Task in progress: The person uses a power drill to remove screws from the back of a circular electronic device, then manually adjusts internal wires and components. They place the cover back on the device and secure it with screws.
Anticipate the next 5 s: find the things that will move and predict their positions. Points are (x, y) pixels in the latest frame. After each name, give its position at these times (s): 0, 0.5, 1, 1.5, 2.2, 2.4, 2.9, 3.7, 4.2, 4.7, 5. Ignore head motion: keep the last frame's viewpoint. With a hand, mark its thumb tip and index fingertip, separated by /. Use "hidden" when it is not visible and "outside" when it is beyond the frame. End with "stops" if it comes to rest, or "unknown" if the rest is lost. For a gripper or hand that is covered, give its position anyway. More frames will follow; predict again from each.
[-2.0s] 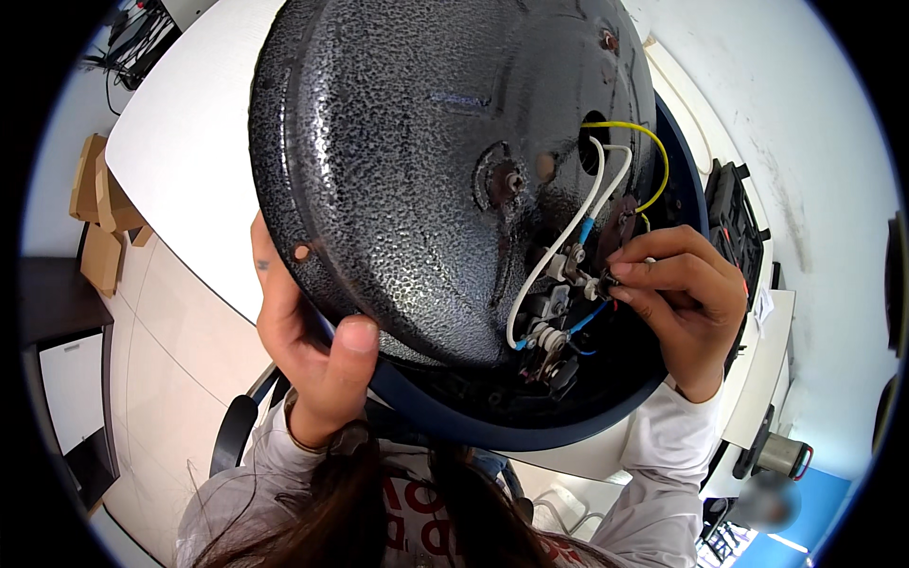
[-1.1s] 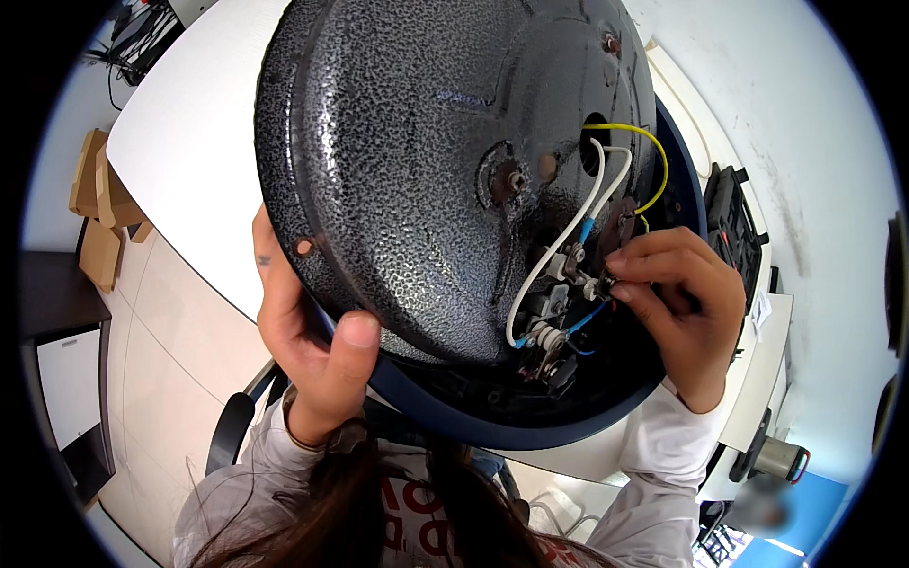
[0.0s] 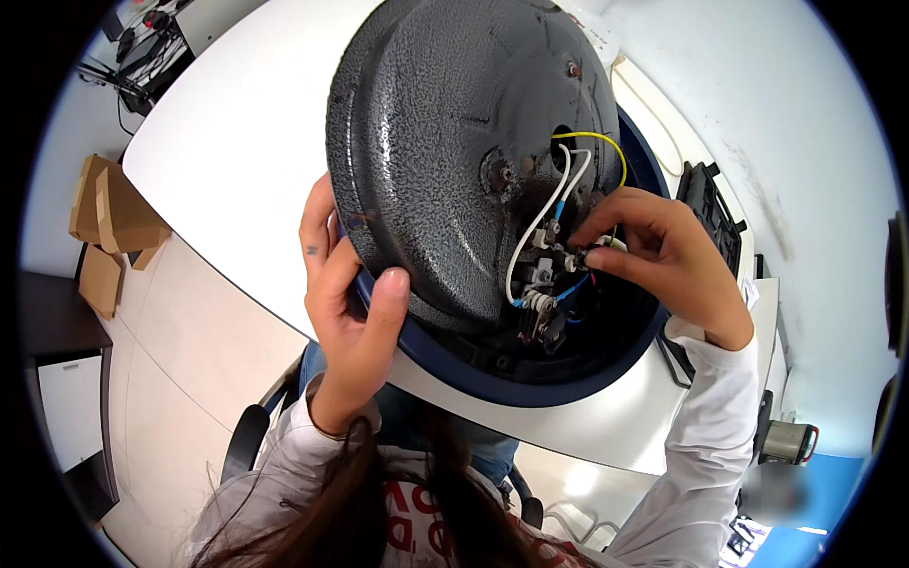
metal screwdriver bit: hidden hidden (676, 335) (565, 378) (648, 281) (623, 272) (613, 259) (617, 262) (599, 253) (609, 259) (607, 260)
left hand: (399, 274)/(402, 229) (397, 263)/(398, 224) (399, 293)/(324, 219) (552, 402)/(532, 400) (423, 328)/(341, 267) (397, 277)/(328, 192) (389, 279)/(392, 235) (402, 284)/(404, 252) stops
right hand: (598, 261)/(592, 242) (590, 259)/(591, 245) (769, 246)/(740, 229) (721, 388)/(670, 286) (656, 301)/(655, 271) (622, 282)/(631, 261) (615, 272)/(629, 256) (612, 266)/(619, 251) (609, 260)/(625, 261) (609, 264)/(620, 257) (598, 269)/(616, 253)

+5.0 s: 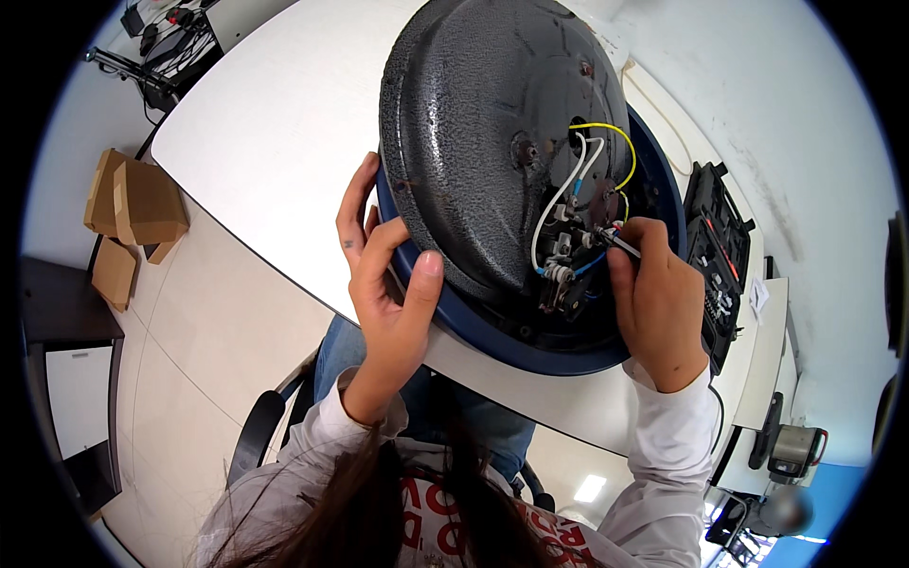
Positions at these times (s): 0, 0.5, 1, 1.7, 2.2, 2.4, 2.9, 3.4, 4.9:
round dark metal heating plate: (506, 148) (507, 148) (507, 148) (509, 147) (508, 145) (508, 146) (506, 147) (503, 137) (459, 153)
metal screwdriver bit: (621, 244) (610, 235) (619, 239) (623, 241) (611, 235) (610, 243) (575, 319) (575, 319) hidden
left hand: (435, 256)/(434, 224) (437, 256)/(433, 225) (436, 256)/(432, 225) (436, 254)/(434, 221) (435, 250)/(432, 218) (435, 253)/(431, 219) (432, 249)/(429, 225) (394, 150)/(417, 156) (374, 54)/(368, 32)
right hand: (612, 250)/(629, 235) (617, 242)/(637, 242) (618, 245)/(632, 237) (618, 244)/(639, 248) (608, 245)/(628, 235) (605, 260)/(622, 234) (658, 302)/(663, 290) (604, 322)/(602, 314) (609, 297)/(594, 281)

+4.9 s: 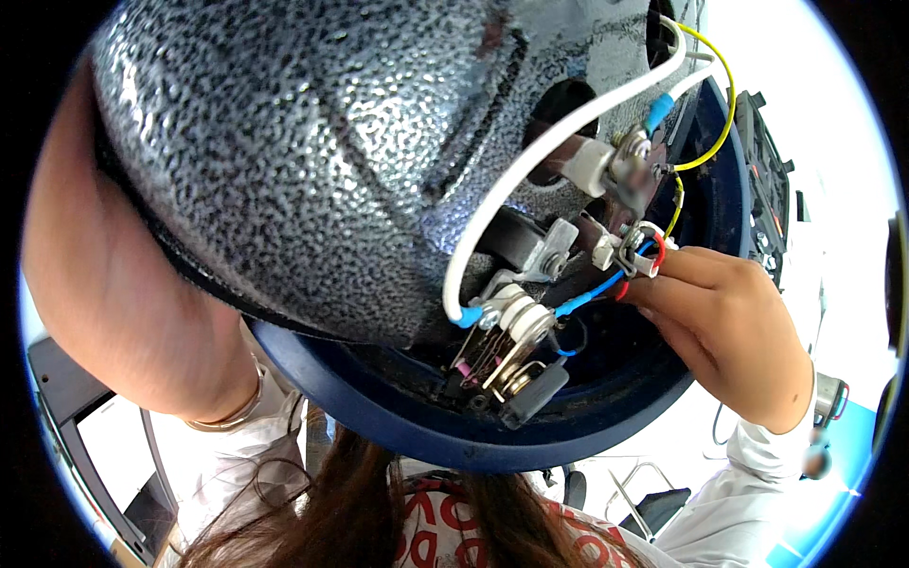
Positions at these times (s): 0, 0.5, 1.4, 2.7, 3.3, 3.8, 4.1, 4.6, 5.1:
round dark metal heating plate: (384, 142) (429, 120) outside outside (499, 6) (508, 5) (510, 6) (530, 0) outside
metal screwdriver bit: hidden hidden (681, 253) (645, 228) (613, 215) (604, 208) (604, 198) (620, 195) (614, 179)
left hand: (130, 71)/(159, 21) (144, 37)/outside outside/(266, 28) outside/(284, 14) outside/(289, 19) outside/(291, 9) outside unknown
right hand: (652, 319)/(634, 297) (638, 303)/(639, 302) (712, 302)/(716, 266) (685, 270)/(697, 244) (639, 256)/(675, 253) (641, 255)/(666, 245) (634, 226)/(663, 243) (634, 238)/(660, 228) (643, 203)/(630, 228)

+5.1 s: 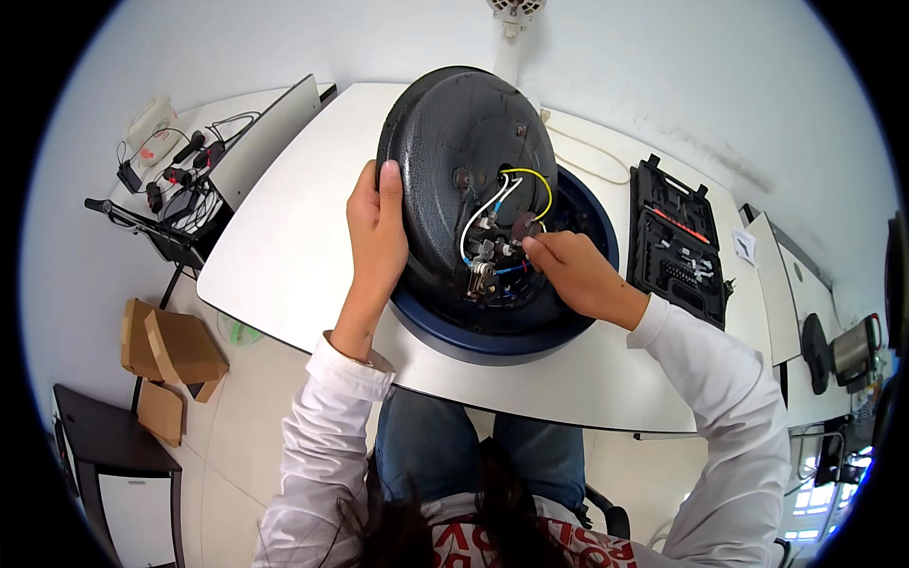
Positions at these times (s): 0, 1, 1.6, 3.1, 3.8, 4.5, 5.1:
round dark metal heating plate: (466, 185) (665, 232) (631, 278) (614, 236) (578, 210) (527, 252) (535, 223)
left hand: (391, 163)/(405, 184) (636, 308)/(630, 287) (649, 379)/(653, 382) (489, 390)/(432, 337) (528, 324)/(485, 263) (470, 195)/(476, 199) (444, 181)/(449, 183)
right hand: (525, 245)/(537, 263) (704, 164)/(673, 196) (708, 256)/(693, 251) (703, 243)/(685, 245) (681, 259)/(654, 265) (690, 321)/(650, 314) (653, 279)/(642, 251)

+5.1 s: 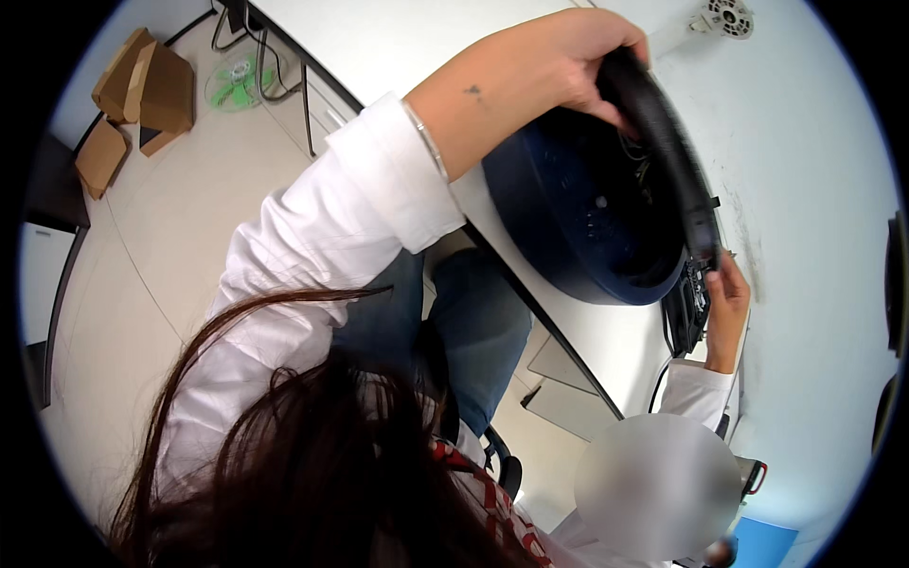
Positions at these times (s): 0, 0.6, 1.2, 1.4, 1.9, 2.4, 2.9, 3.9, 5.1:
round dark metal heating plate: (668, 153) (618, 170) (617, 165) (619, 166) (611, 168) (600, 168) (594, 167) (595, 175) (595, 176)
left hand: (646, 62)/(639, 67) (560, 70)/(544, 68) (548, 75)/(556, 48) (553, 78)/(563, 46) (556, 80)/(558, 46) (553, 65)/(557, 45) (549, 69)/(558, 47) (548, 71)/(571, 54) (542, 81)/(581, 59)
right hand: (707, 270)/(705, 245) (629, 303)/(639, 279) (630, 296)/(637, 274) (629, 301)/(635, 274) (628, 298)/(629, 276) (650, 277)/(648, 259) (663, 201)/(679, 184) (674, 202)/(682, 188) (674, 186)/(683, 185)

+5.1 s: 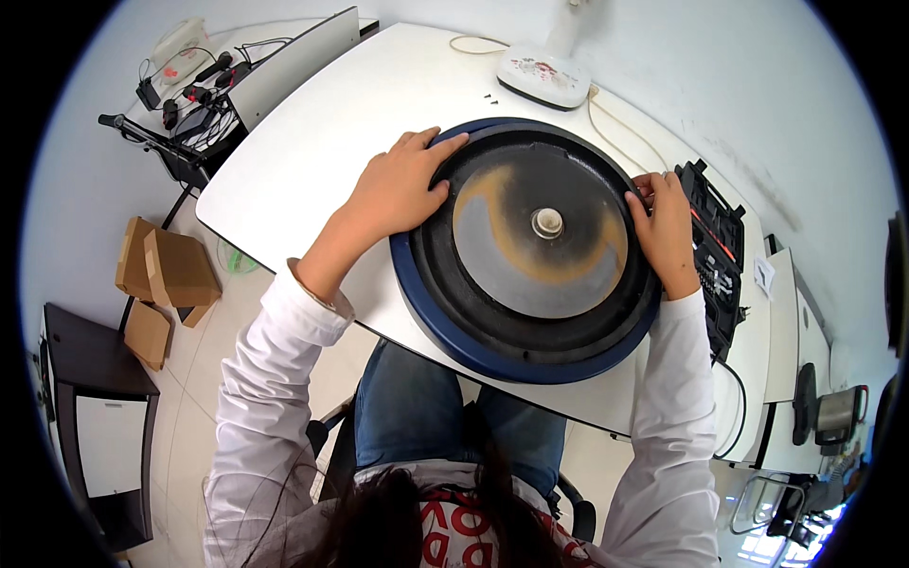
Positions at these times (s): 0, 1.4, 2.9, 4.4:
left hand: (440, 181)/(464, 134) (439, 174)/(453, 128) (447, 162)/(445, 124) (443, 150)/(453, 136)
right hand: (630, 195)/(639, 186) (578, 150)/(583, 141) (561, 142)/(567, 130) (571, 133)/(575, 122)

